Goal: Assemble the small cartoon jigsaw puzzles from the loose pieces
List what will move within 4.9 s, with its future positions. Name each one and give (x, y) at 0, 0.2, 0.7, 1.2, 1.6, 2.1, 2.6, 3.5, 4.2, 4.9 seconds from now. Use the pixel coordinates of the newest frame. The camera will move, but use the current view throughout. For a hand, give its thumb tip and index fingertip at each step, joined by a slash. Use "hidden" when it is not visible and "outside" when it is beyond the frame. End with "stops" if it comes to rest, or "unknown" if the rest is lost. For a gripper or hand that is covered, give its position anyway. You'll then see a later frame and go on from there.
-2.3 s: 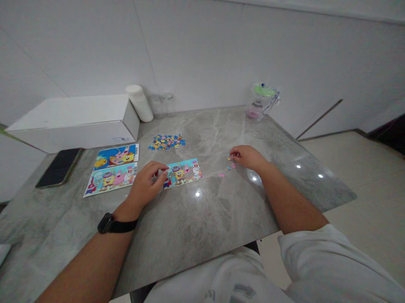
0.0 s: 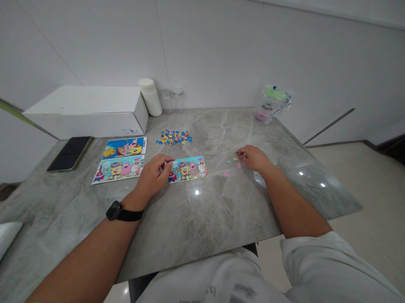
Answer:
blue multicolored puzzle piece: hidden hidden hidden hidden hidden hidden hidden (243, 157) (237, 155) (181, 151)
left hand: (171, 164)/(174, 163) (171, 163)/(174, 163) (171, 164)/(174, 164) (171, 164)/(174, 164) (172, 165)/(175, 164) (172, 165)/(175, 164) (172, 165)/(175, 164) (169, 163)/(175, 163) (166, 162)/(169, 161) (163, 167)/(171, 166)
right hand: (242, 157)/(236, 155) (243, 156)/(236, 155) (238, 159)/(236, 159) (245, 154)/(242, 155) (240, 158)/(238, 159) (240, 158)/(236, 157) (239, 155)/(235, 152) (247, 156)/(242, 157) (239, 156)/(239, 155) (183, 152)/(183, 152)

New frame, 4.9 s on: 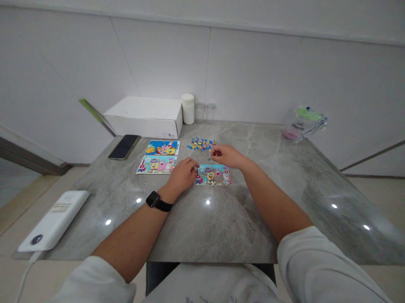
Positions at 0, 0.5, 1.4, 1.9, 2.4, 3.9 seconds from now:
blue multicolored puzzle piece: (210, 157) (211, 163) (208, 169) stops
left hand: (193, 169)/(200, 169) (198, 172)/(201, 172) (203, 180)/(201, 176) (203, 180)/(201, 176) (203, 180)/(203, 175) (204, 181)/(205, 178)
right hand: (213, 158)/(212, 159) (211, 164)/(210, 165) (208, 171)/(205, 172) stops

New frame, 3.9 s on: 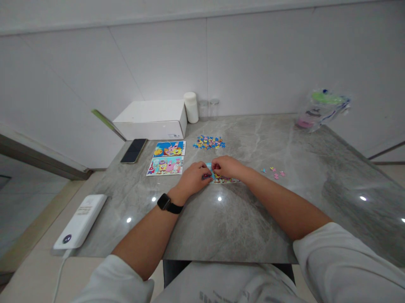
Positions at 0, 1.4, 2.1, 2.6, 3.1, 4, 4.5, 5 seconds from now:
pink patterned puzzle piece: (282, 173) (282, 173) (282, 173) (282, 173) (282, 173) (282, 173) (282, 173) (277, 160)
left hand: (211, 179)/(212, 177) (207, 182)/(207, 167) (208, 182)/(210, 167) (208, 183)/(211, 168) (212, 180)/(214, 168) stops
right hand: (215, 171)/(213, 171) (237, 179)/(231, 169) (236, 179)/(231, 169) (236, 180)/(231, 170) (238, 172)/(234, 163) (286, 173)/(283, 172) (283, 175)/(281, 173) (276, 162)/(276, 160)

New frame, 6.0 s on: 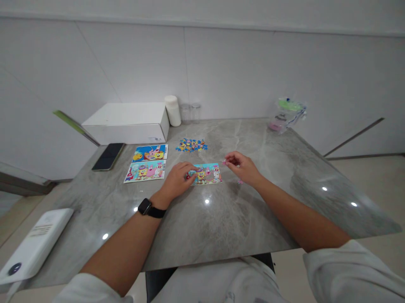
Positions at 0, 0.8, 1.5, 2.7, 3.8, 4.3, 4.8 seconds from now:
pink patterned puzzle piece: (225, 162) (201, 175) (202, 174) (203, 173) (211, 175) stops
left hand: (196, 174)/(199, 171) (200, 178)/(199, 179) (200, 176)/(199, 180) (201, 177)/(199, 180) (204, 187)/(207, 185) (206, 192)/(209, 187) (205, 192)/(209, 187)
right hand: (225, 163)/(224, 160) (204, 178)/(202, 180) (206, 175)/(205, 177) (208, 171)/(203, 171) (215, 174)/(212, 174) stops

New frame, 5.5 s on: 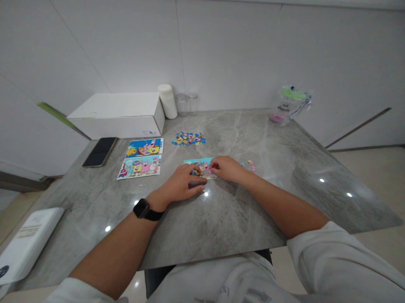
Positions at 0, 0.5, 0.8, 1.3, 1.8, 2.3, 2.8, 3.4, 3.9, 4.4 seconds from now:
left hand: (203, 188)/(208, 183) (200, 179)/(203, 175) (198, 174)/(199, 172) (195, 172)/(198, 170) (193, 169)/(196, 169) (190, 167)/(193, 162) stops
right hand: (213, 170)/(211, 170) (213, 170)/(211, 170) (212, 171)/(210, 170) (228, 152)/(226, 153) (249, 158)/(246, 158) (249, 159)/(245, 158) (246, 164)/(241, 163) (244, 165)/(238, 164) (241, 178)/(239, 176) (241, 177)/(237, 177)

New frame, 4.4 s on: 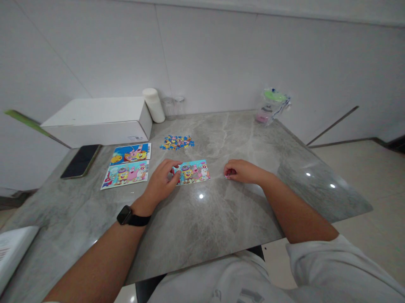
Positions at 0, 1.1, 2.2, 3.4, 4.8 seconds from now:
pink puzzle piece: (228, 177) (214, 163) (198, 168) (198, 170) (195, 169)
left hand: (179, 172)/(182, 165) (181, 173)/(186, 170) (192, 192)/(196, 185) (192, 194)/(197, 185) (187, 182)/(192, 178)
right hand: (230, 178)/(226, 178) (212, 164)/(214, 160) (201, 169)/(196, 170) (200, 169)/(199, 170) (233, 148)/(233, 150)

